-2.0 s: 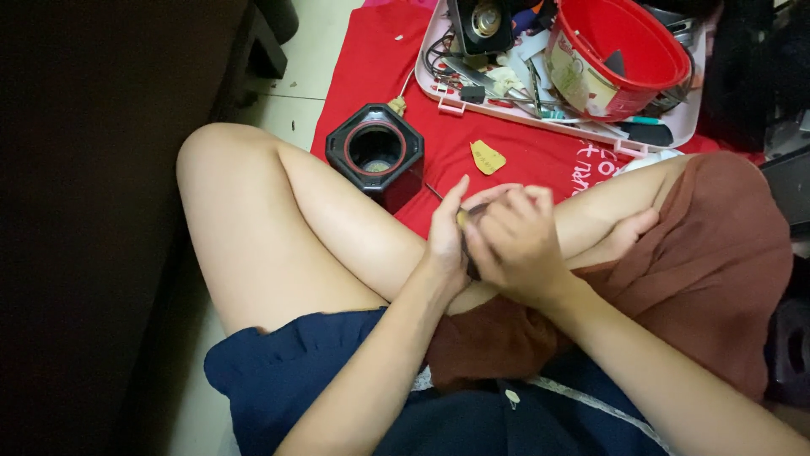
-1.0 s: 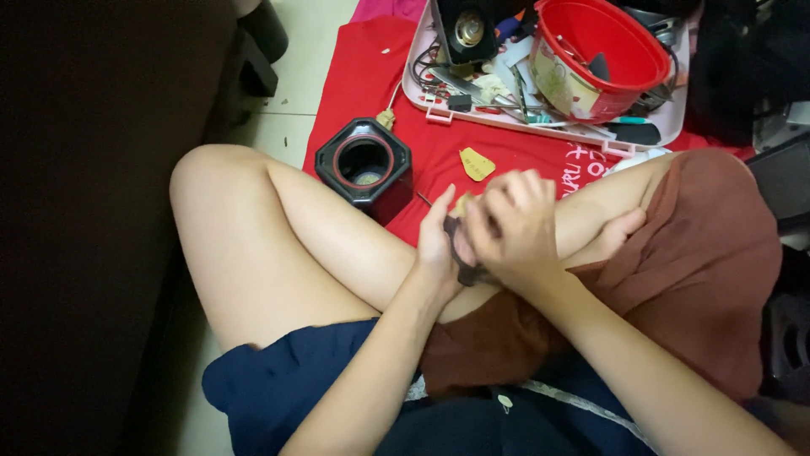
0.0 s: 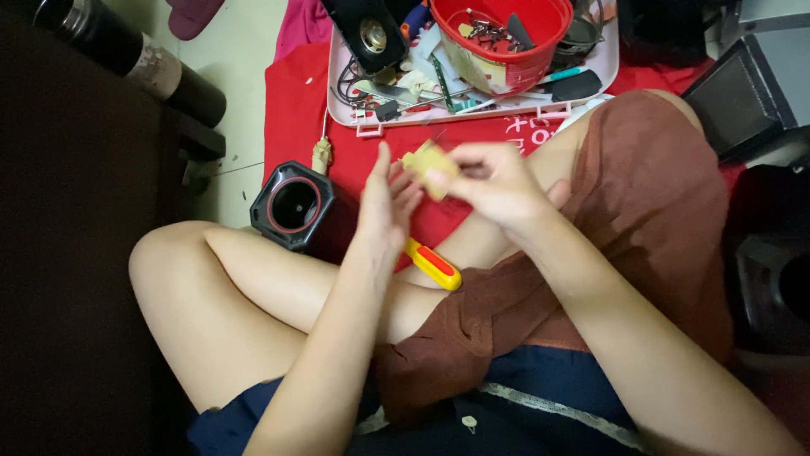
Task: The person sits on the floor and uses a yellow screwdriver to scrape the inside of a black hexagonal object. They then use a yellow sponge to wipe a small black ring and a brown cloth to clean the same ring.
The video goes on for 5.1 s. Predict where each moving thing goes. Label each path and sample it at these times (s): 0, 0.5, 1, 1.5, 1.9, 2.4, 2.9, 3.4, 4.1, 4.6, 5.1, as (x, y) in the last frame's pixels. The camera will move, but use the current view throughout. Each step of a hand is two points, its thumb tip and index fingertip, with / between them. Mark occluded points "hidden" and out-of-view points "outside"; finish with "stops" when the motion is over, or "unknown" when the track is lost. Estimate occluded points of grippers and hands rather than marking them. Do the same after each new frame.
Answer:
small black ring with tabs: (426, 223) (430, 204) (435, 211) (417, 204) (405, 220) (414, 206) (423, 216) (427, 213) (425, 207) (416, 211) (415, 207)
yellow sponge piece: (433, 168) (434, 202) (418, 216) (400, 232) (406, 218) (415, 200) (424, 182) (427, 183) hidden hidden (413, 199)
left hand: (382, 141)/(400, 160) (404, 153)/(454, 163) (400, 167)/(453, 179) (346, 180)/(437, 163) (358, 169)/(418, 178) (365, 180)/(436, 166) (383, 174)/(431, 177) (391, 176)/(432, 178) (393, 177)/(428, 183) (355, 177)/(415, 170) (370, 176)/(410, 168)
right hand: (426, 182)/(431, 167) (432, 213)/(439, 212) (437, 176)/(459, 190) (402, 246)/(397, 227) (374, 251)/(372, 243) (372, 249)/(378, 240) (408, 181)/(416, 178) (413, 180)/(418, 176) (398, 202)/(400, 200) (399, 202)/(403, 199) (420, 189)/(420, 192)

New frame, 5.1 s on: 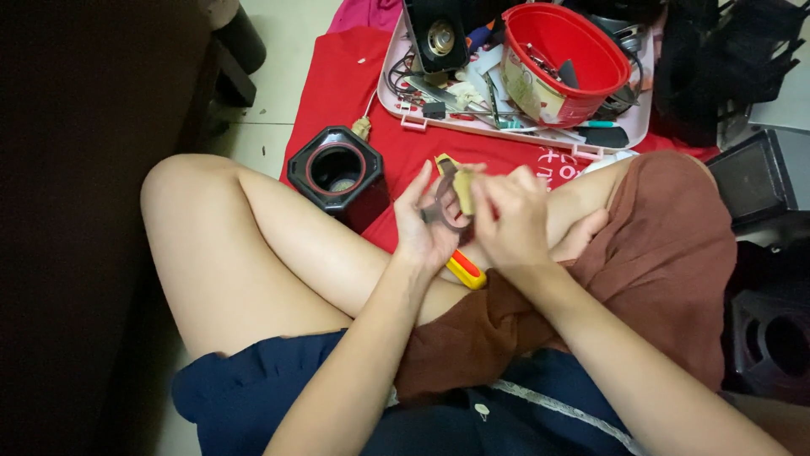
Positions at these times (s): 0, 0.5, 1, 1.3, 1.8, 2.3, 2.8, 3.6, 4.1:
small black ring with tabs: (454, 203) (473, 192) (472, 200) (460, 212) (460, 215) (462, 215) (471, 212) (459, 196) (462, 198)
yellow sponge piece: (463, 193) (467, 194) (475, 192) (472, 193) (466, 193) (489, 196) (505, 180) (502, 183) (499, 187)
left hand: (425, 161)/(459, 166) (438, 160)/(474, 166) (447, 164)/(471, 170) (439, 161)/(480, 168) (444, 160)/(483, 167) (464, 167)/(489, 175) (462, 160)/(491, 167) (411, 154)/(464, 146) (417, 157)/(471, 154)
right hand: (474, 184)/(470, 188) (465, 194)/(475, 193) (465, 184)/(470, 185) (449, 201)/(448, 191) (456, 195)/(463, 192) (470, 182)/(477, 185) (495, 169)/(503, 174) (487, 169)/(498, 174) (478, 169)/(488, 176)

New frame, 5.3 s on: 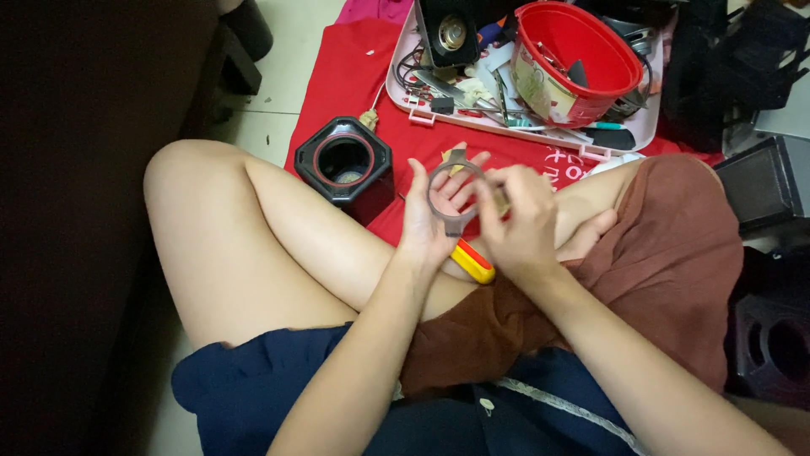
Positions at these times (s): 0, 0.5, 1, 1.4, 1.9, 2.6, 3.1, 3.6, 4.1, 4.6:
small black ring with tabs: (456, 193) (446, 188) (455, 195) (459, 195) (468, 194) (598, 230) hidden hidden hidden hidden
yellow sponge piece: (500, 200) (509, 186) (517, 173) (522, 165) hidden hidden hidden hidden hidden hidden
brown cloth: (618, 288) (618, 288) (618, 288) (618, 288) (592, 296) (612, 304) (633, 252) (612, 251) stops
left hand: (403, 150)/(463, 147) (393, 154)/(445, 149) (405, 147)/(466, 151) (403, 147)/(467, 147) (397, 149)/(475, 146) (528, 164)/(622, 181) (489, 185)/(557, 187) (466, 192)/(524, 189) (464, 197)/(518, 199) (473, 192)/(528, 203)
right hand: (475, 183)/(485, 186) (464, 193)/(477, 195) (453, 196)/(457, 196) (508, 161)/(530, 149) (604, 197)/(656, 187) (631, 184)/(646, 174) (508, 237)/(497, 192) (487, 216)/(500, 225) (497, 222)/(497, 210) (496, 213)/(506, 226)

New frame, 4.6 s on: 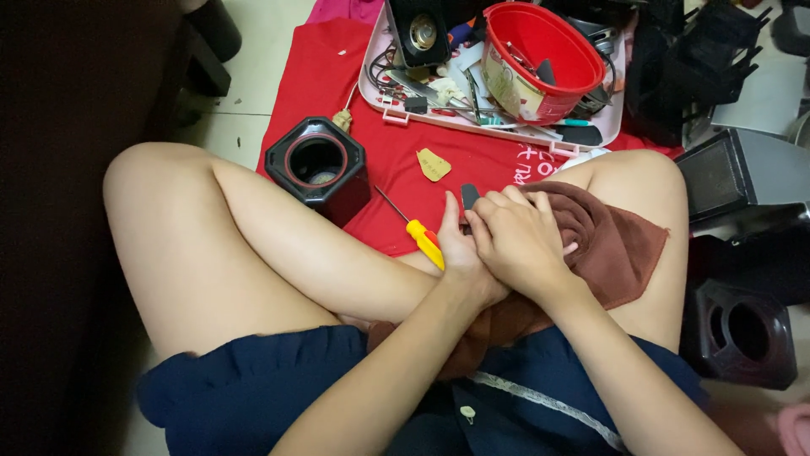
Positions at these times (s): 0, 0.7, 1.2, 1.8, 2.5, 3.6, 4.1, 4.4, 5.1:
small black ring with tabs: hidden (503, 249) (475, 218) (507, 219) (455, 209) (507, 210) (517, 218) (521, 219) (529, 210)
brown cloth: (582, 253) (548, 274) (582, 252) (535, 298) (548, 257) (564, 268) (588, 265) (582, 267) (584, 256)
left hand: (445, 193)/(499, 203) (452, 187)/(527, 183) (443, 183)/(495, 187) (443, 183)/(512, 180) (435, 178)/(473, 175) (479, 164)/(521, 179) (494, 165)/(531, 179) (508, 164)/(536, 175) (517, 158)/(543, 171)
right hand: (467, 214)/(477, 227) (523, 183)/(514, 179) (477, 202)/(484, 200) (518, 203)/(515, 189) (446, 229)/(441, 190) (657, 189)/(660, 170) (712, 193)/(793, 200) (663, 226)/(698, 185) (695, 203)/(747, 189)

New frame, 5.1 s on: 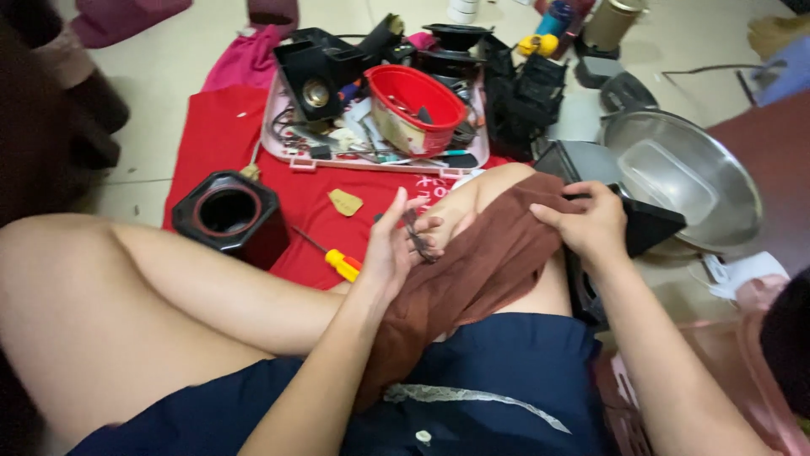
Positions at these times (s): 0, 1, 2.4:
small black ring with tabs: (418, 234) (425, 233) (389, 242)
left hand: (398, 192)/(423, 201) (405, 187)/(430, 198) (367, 202)/(403, 209)
right hand: (534, 209)/(563, 194) (568, 244)/(585, 240) (372, 233)/(370, 215)

